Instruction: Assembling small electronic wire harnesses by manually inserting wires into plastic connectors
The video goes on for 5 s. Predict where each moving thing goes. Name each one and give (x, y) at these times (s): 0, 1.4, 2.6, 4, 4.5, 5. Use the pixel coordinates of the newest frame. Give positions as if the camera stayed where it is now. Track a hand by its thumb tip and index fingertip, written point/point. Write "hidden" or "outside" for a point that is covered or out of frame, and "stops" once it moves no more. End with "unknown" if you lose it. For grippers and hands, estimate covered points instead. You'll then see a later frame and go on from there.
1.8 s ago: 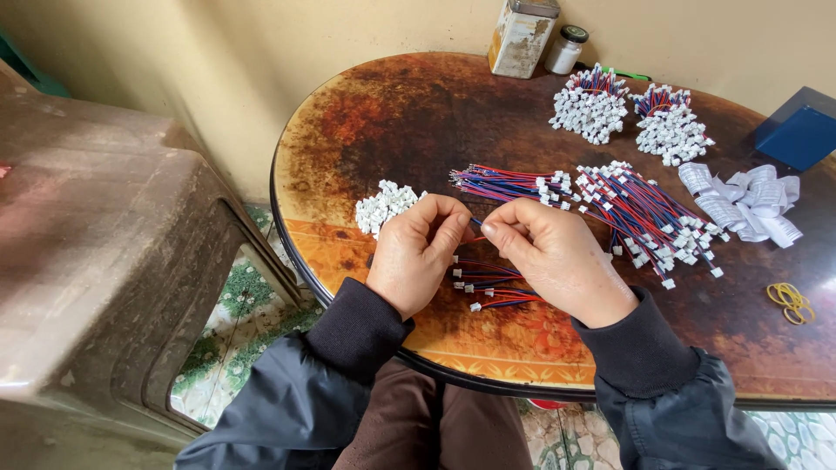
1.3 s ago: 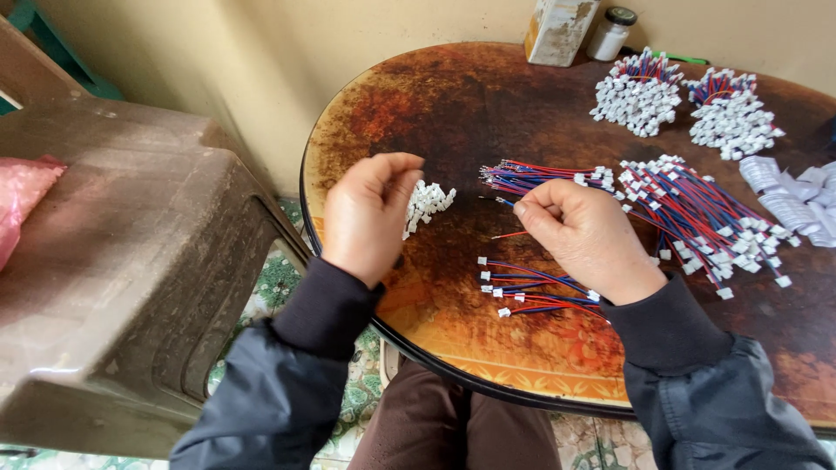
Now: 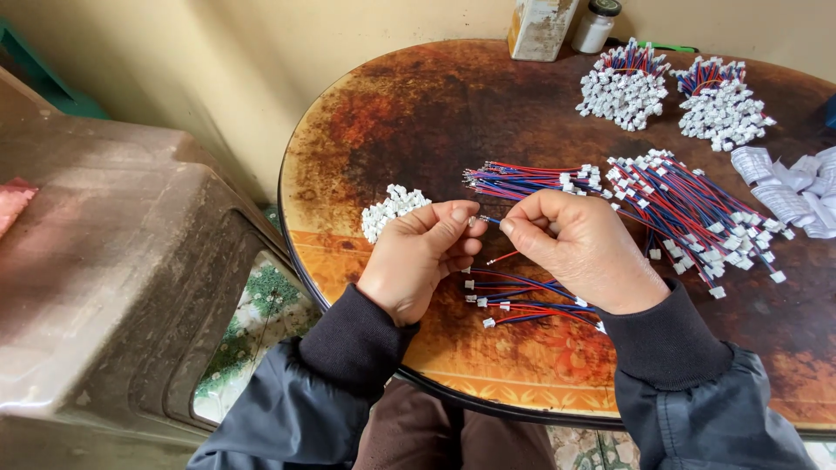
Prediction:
right hand: (509, 226)/(503, 230) (499, 227)/(502, 232) (495, 230)/(500, 236) (493, 238)/(492, 245) (489, 234)/(487, 243) (486, 231)/(483, 239)

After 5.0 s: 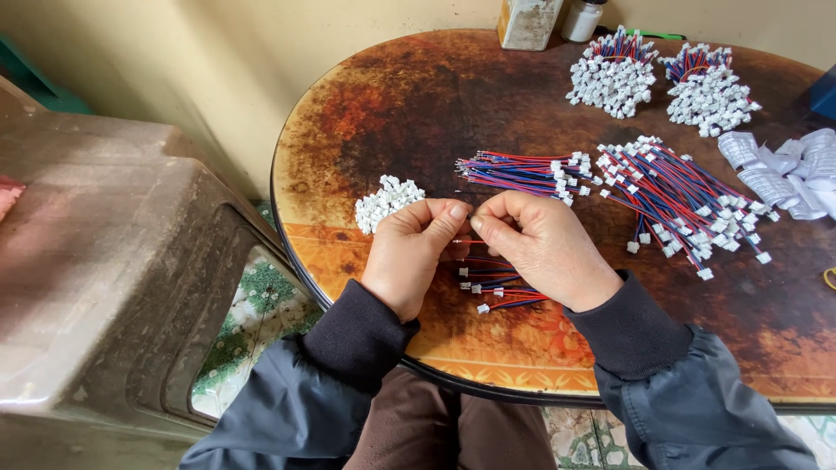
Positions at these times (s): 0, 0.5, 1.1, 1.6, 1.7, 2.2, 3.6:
red and blue wire pair: (516, 232) (510, 227) (511, 221) (512, 223) (512, 224) (517, 232) (518, 259)
left hand: (463, 205)/(467, 210) (447, 200)/(457, 207) (454, 207)/(464, 208) (456, 208)/(467, 211) (458, 209)/(468, 211) (458, 211)/(467, 214) (470, 233)/(476, 222)
right hand: (479, 221)/(475, 228) (475, 230)/(469, 227) (481, 215)/(490, 226) (483, 215)/(490, 231) (483, 214)/(490, 230) (477, 220)/(484, 230) (564, 197)/(561, 186)

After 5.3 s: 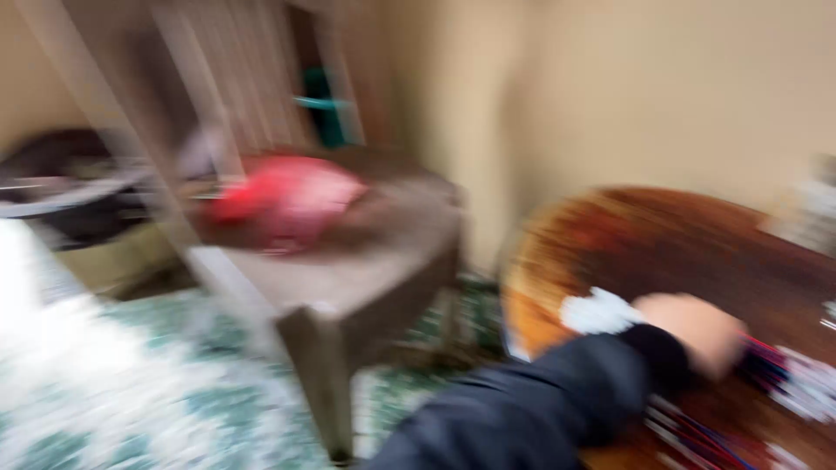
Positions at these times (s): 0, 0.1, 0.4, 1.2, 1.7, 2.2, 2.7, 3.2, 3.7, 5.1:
red and blue wire pair: hidden (671, 256) (563, 243) (539, 268) (531, 289) (536, 285) (532, 285) (532, 284) (526, 285) (535, 291)
left hand: (664, 322)/(659, 333) (545, 262)/(544, 272) (515, 216)/(515, 202) (489, 276)/(492, 280) (496, 281)/(501, 283) (494, 275)/(494, 279) (487, 267)/(492, 273) (485, 265)/(491, 269) (487, 266)/(491, 273) (493, 274)/(494, 270)
right hand: (752, 316)/(770, 300) (727, 290)/(745, 277) (607, 261)/(620, 243) (588, 268)/(593, 256) (522, 283)/(511, 284) (522, 280)/(513, 282) (516, 276)/(508, 285) (515, 275)/(509, 289) (510, 272)/(506, 280) (516, 279)/(509, 284)

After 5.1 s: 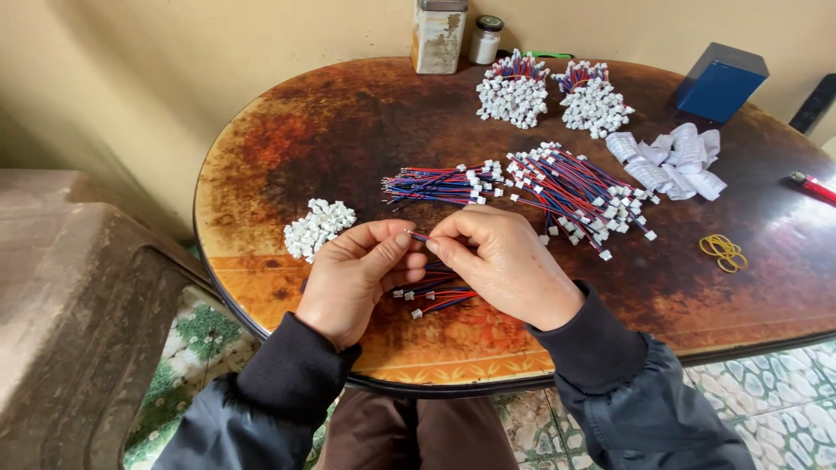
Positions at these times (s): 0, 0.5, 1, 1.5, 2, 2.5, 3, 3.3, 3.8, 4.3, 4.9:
red and blue wire pair: (457, 245) (462, 234) (452, 240) (458, 238) (455, 243) (456, 246) (453, 249) (447, 241) (434, 226) (439, 223) (459, 207)
left hand: (410, 235)/(413, 230) (405, 236)/(411, 238) (398, 235)/(403, 240) (400, 232)/(405, 232) (403, 233)/(411, 238) (400, 235)/(411, 242) (405, 240)/(410, 246) (395, 233)/(404, 239) (327, 196)/(329, 191) (355, 213)/(350, 211) (392, 190)/(403, 195)
right hand: (433, 238)/(427, 244) (438, 229)/(430, 226) (423, 234)/(417, 239) (433, 231)/(433, 240) (430, 235)/(429, 248) (430, 236)/(430, 247) (429, 243)/(428, 251) (420, 235)/(416, 239) (412, 217)/(408, 224) (417, 214)/(412, 222) (431, 197)/(426, 203)

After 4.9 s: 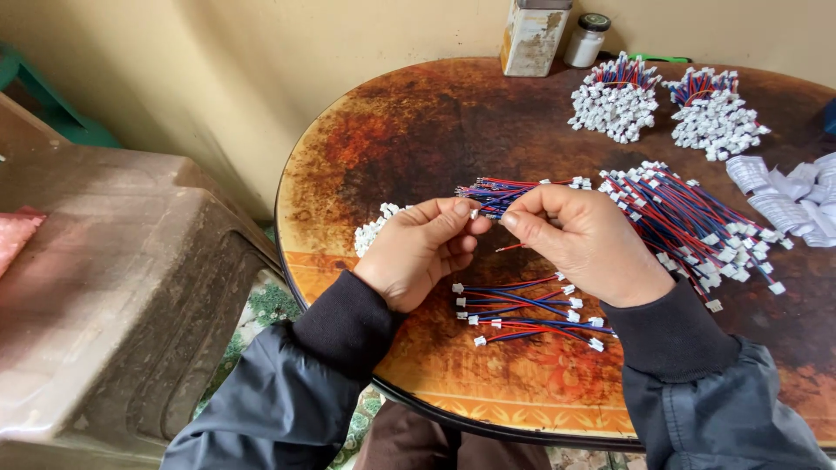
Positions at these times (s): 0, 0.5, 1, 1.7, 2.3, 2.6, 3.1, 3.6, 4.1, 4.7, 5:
red and blue wire pair: (541, 232) (530, 237) (532, 237) (523, 235) (517, 233) (519, 235) (520, 232) (519, 233) (521, 241) (512, 276) (512, 284)
small white plastic connector: (474, 213) (477, 223) (478, 223) (476, 219) (465, 223) (468, 225) (468, 225) (468, 224) (472, 227) (460, 261) (458, 270)
left hand: (468, 205)/(478, 210) (470, 213)/(481, 223) (471, 212)/(480, 220) (469, 210)/(476, 219) (459, 210)/(466, 209) (458, 212)/(466, 209) (459, 215)/(469, 209) (460, 214)/(471, 210) (464, 216)/(475, 214) (462, 253)/(469, 248) (482, 232)/(485, 220)
right hand: (510, 218)/(503, 223) (502, 225)/(500, 232) (504, 227)/(503, 234) (493, 215)/(484, 223) (481, 236)/(481, 234) (483, 234)/(485, 234) (486, 223)/(500, 233) (486, 220)/(500, 234) (479, 223)/(494, 236) (605, 212)/(601, 204) (564, 200)/(557, 194)

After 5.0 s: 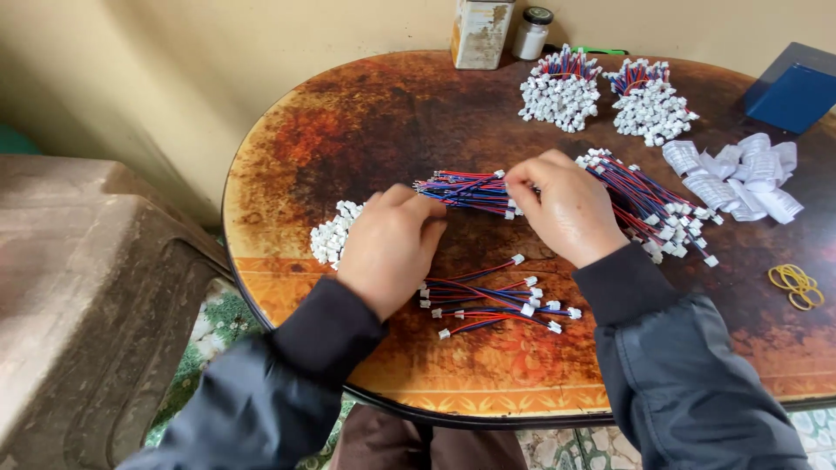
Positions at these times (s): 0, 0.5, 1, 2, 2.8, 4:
red and blue wire pair: hidden (473, 185) (484, 160) (463, 222) stops
left hand: (438, 225)/(441, 212) (440, 225)/(436, 209) (443, 190)/(440, 155) (402, 237)/(411, 244) (400, 223)/(400, 214) (413, 226)/(413, 225)
right hand: (515, 189)/(509, 184) (501, 179)/(500, 177) (528, 169)/(522, 149) (522, 198)/(512, 220) (445, 225)/(440, 228) (433, 228)/(440, 245)

